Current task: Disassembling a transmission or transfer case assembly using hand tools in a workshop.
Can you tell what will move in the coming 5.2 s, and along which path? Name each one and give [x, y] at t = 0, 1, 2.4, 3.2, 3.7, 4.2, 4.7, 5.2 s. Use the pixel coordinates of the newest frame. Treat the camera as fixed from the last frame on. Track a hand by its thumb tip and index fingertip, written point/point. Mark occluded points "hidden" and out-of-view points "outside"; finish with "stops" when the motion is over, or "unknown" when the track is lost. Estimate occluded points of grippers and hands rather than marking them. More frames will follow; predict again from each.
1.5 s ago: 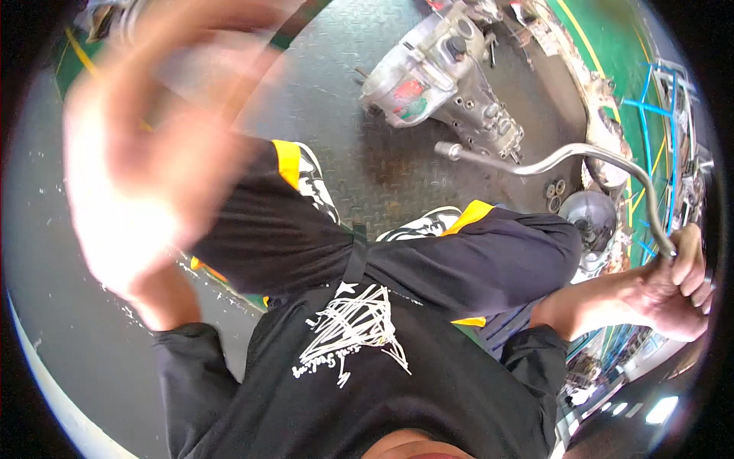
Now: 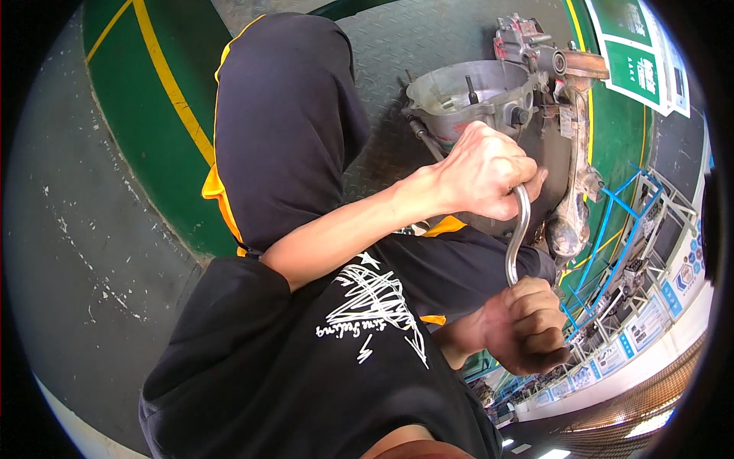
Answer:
chrome speed handle socket wrench: [514, 186] [475, 217] [473, 209] [461, 196] [503, 185] [508, 189] [481, 147] [479, 137]
left hand: [532, 176]/[500, 182] [502, 241]/[477, 238] [467, 212]/[461, 207] [434, 147]/[409, 165] [461, 162]/[428, 176] [466, 222]/[445, 213] [457, 53]/[434, 96] [469, 54]/[428, 96]
right hand: [571, 355]/[525, 343] [580, 333]/[543, 306] [548, 243]/[529, 235] [544, 269]/[526, 250] [529, 279]/[523, 265] [525, 273]/[528, 263] [518, 278]/[519, 263] [480, 293]/[481, 279]

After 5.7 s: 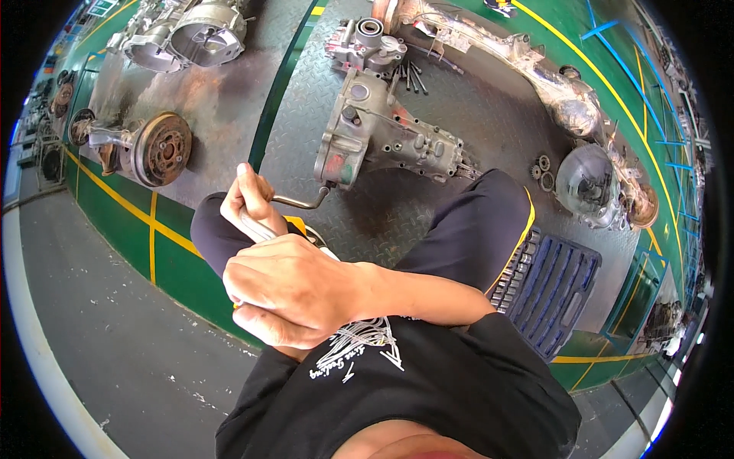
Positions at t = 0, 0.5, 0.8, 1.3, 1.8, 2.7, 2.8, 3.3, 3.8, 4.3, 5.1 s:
chrome speed handle socket wrench: [248, 215] [564, 134] [536, 100] [511, 140] [508, 157] [504, 145] [499, 149] [491, 176] [497, 187] [489, 189] [492, 184]
long dark bolt: hidden hidden hidden hidden hidden hidden hidden hidden [418, 90] [422, 61] [371, 69]
left hand: [240, 165]/[258, 203] [370, 129]/[365, 96] [383, 48]/[379, 41] [411, 56]/[418, 55] [417, 69]/[421, 70] [420, 64]/[418, 61] [413, 60]/[415, 58] [405, 89]/[413, 82] [402, 81]/[407, 81] [431, 55]/[437, 55] [367, 63]/[370, 64]

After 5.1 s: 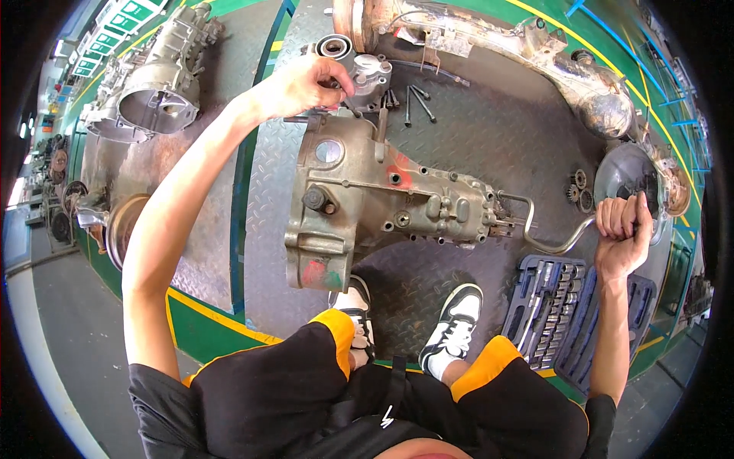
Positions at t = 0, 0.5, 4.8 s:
chrome speed handle socket wrench: [541, 246] [535, 241] [345, 110]
left hand: [340, 98]/[346, 98] [358, 105]/[357, 103] unknown

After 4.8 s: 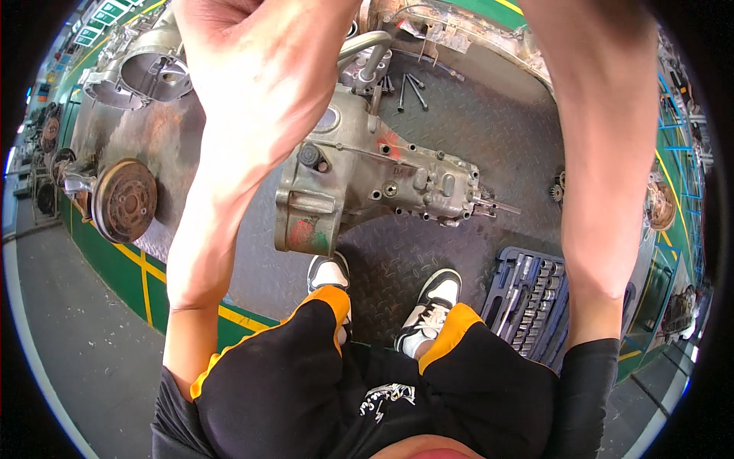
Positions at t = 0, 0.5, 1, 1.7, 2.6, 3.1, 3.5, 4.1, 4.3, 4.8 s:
chrome speed handle socket wrench: [365, 40] [368, 29] outside outside [468, 8] outside outside outside [341, 38] outside
left hand: outside outside outside/[378, 2] outside [481, 105]/[472, 118] outside [460, 103]/[466, 113] [401, 27]/[404, 21] [365, 149]/[380, 146] outside

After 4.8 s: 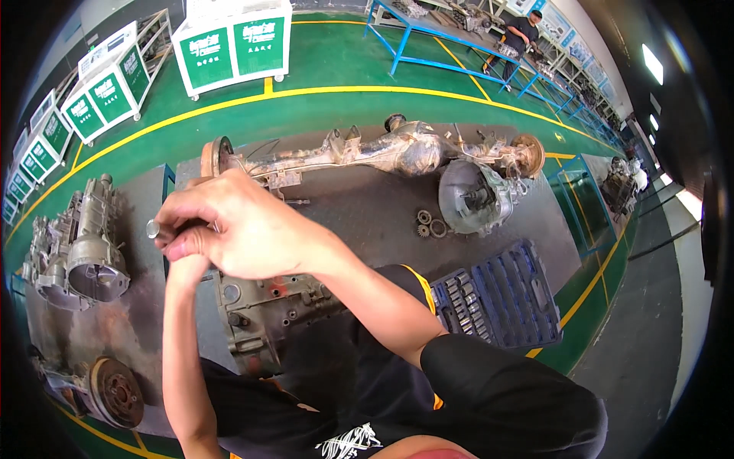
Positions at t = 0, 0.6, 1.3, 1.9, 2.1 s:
chrome speed handle socket wrench: [166, 238] [198, 259] [172, 216] [136, 260] [159, 187]
left hand: [211, 215]/[212, 204] [202, 292]/[207, 292] [184, 207]/[186, 202] [255, 220]/[249, 209] [276, 244]/[273, 240]
right hand: [178, 245]/[170, 228] [195, 192]/[196, 182] [187, 233]/[186, 220] [145, 274]/[154, 265] [163, 207]/[171, 202]

